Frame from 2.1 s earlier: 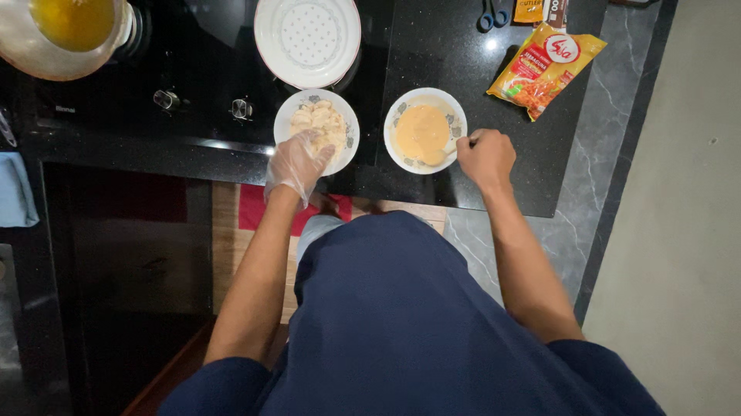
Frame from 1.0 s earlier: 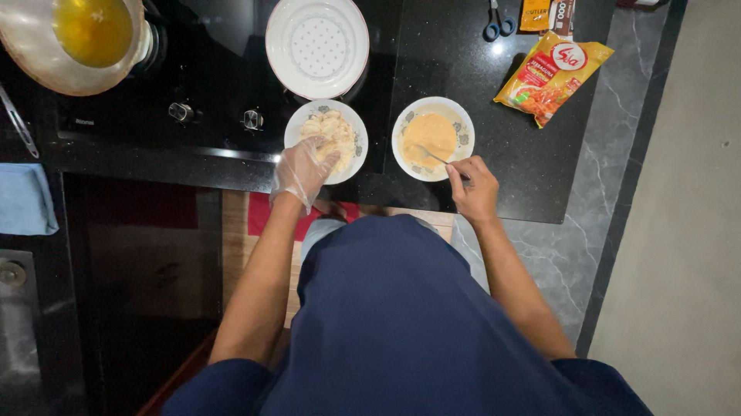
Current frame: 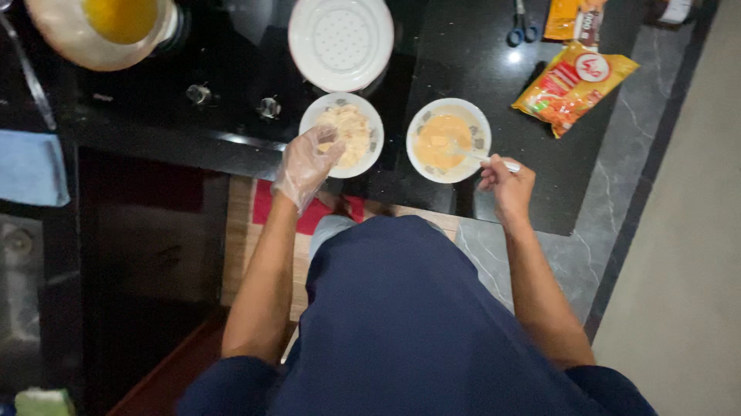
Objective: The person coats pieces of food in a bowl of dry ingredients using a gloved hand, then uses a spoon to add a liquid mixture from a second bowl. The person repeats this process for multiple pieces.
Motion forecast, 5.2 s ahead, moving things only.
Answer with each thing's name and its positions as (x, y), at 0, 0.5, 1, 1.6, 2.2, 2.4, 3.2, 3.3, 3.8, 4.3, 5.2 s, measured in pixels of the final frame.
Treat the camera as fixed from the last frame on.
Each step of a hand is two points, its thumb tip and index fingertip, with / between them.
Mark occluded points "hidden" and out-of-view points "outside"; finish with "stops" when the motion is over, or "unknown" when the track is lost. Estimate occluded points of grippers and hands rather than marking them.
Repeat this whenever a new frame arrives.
metal spoon: (477, 156) (369, 150) (378, 140) (495, 137) (459, 128) (483, 127) (472, 153) (469, 151) (476, 140) (463, 149) (461, 154)
batter-coated food piece: (440, 142) (341, 156) (347, 158) hidden hidden hidden hidden hidden hidden hidden hidden
left hand: (344, 146)/(331, 129) (327, 148)/(313, 132) (330, 148)/(316, 136) (326, 147)/(314, 135) (334, 150)/(321, 137) (335, 150)/(322, 137) (335, 149)/(322, 138) (335, 149)/(322, 138) (334, 148)/(321, 135) stops
right hand: (493, 156)/(484, 165) (371, 152)/(374, 152) (393, 142)/(395, 143) (515, 140)/(513, 141) (468, 133)/(470, 129) (494, 131)/(498, 131) (484, 151)/(479, 159) (480, 151)/(477, 155) (482, 144)/(485, 146) (473, 148)/(477, 151) (471, 153)/(474, 154)

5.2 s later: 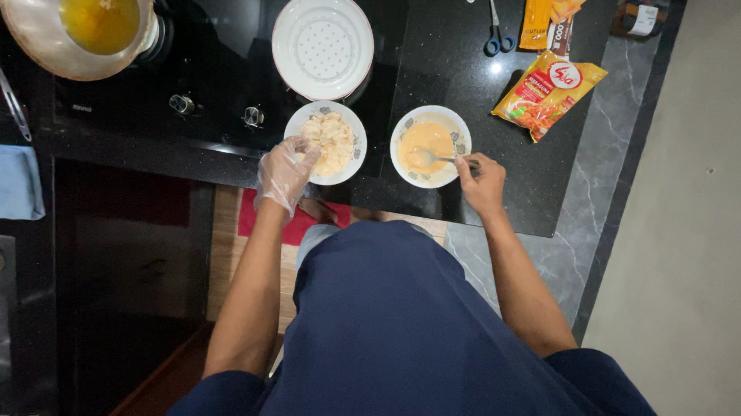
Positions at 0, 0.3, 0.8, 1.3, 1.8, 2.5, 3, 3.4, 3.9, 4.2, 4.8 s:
metal spoon: (447, 159) (441, 154) (450, 166) (459, 154) (353, 146) (359, 148) (465, 155) (467, 162) (456, 164) stops
batter-coated food piece: hidden hidden (415, 161) (422, 151) (336, 156) (337, 166) stops
left hand: (317, 153)/(304, 142) (318, 152)/(304, 142) (316, 152)/(303, 141) (315, 151)/(301, 141) (310, 150)/(297, 141) (311, 151)/(298, 143) (317, 157)/(305, 149) (322, 158)/(309, 147) (319, 158)/(306, 147) (314, 153)/(308, 145) (294, 145)/(310, 137)
right hand: (457, 158)/(460, 159) (454, 161)/(455, 159) (466, 162)/(460, 171) (475, 150)/(469, 160) (368, 141)/(372, 139) (376, 143)/(380, 143) (478, 155)/(471, 161) (479, 173)/(476, 172) (506, 148)/(511, 131) (453, 152)/(452, 145) (440, 171)/(436, 168)

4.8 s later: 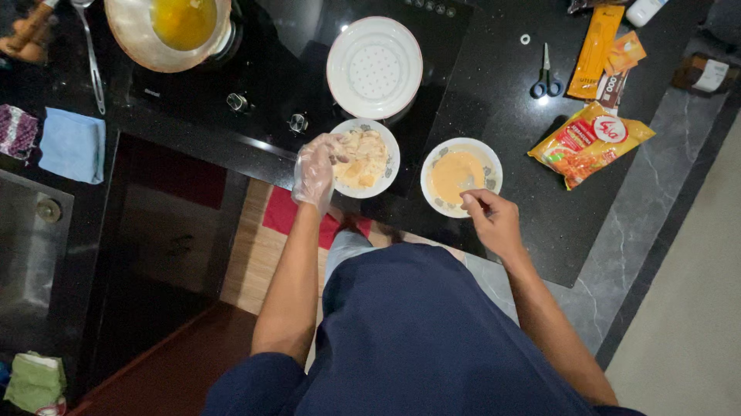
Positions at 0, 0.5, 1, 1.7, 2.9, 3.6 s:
left hand: (332, 151)/(348, 146) (359, 154)/(351, 149) (360, 156)/(355, 153) (356, 141)/(360, 139) (356, 144)/(360, 142) (388, 150)/(389, 145)
right hand: (467, 198)/(464, 194) (464, 188)/(460, 185) (398, 164)/(401, 155) (418, 143)/(418, 139) (411, 172)/(414, 169) (416, 139)/(416, 136)

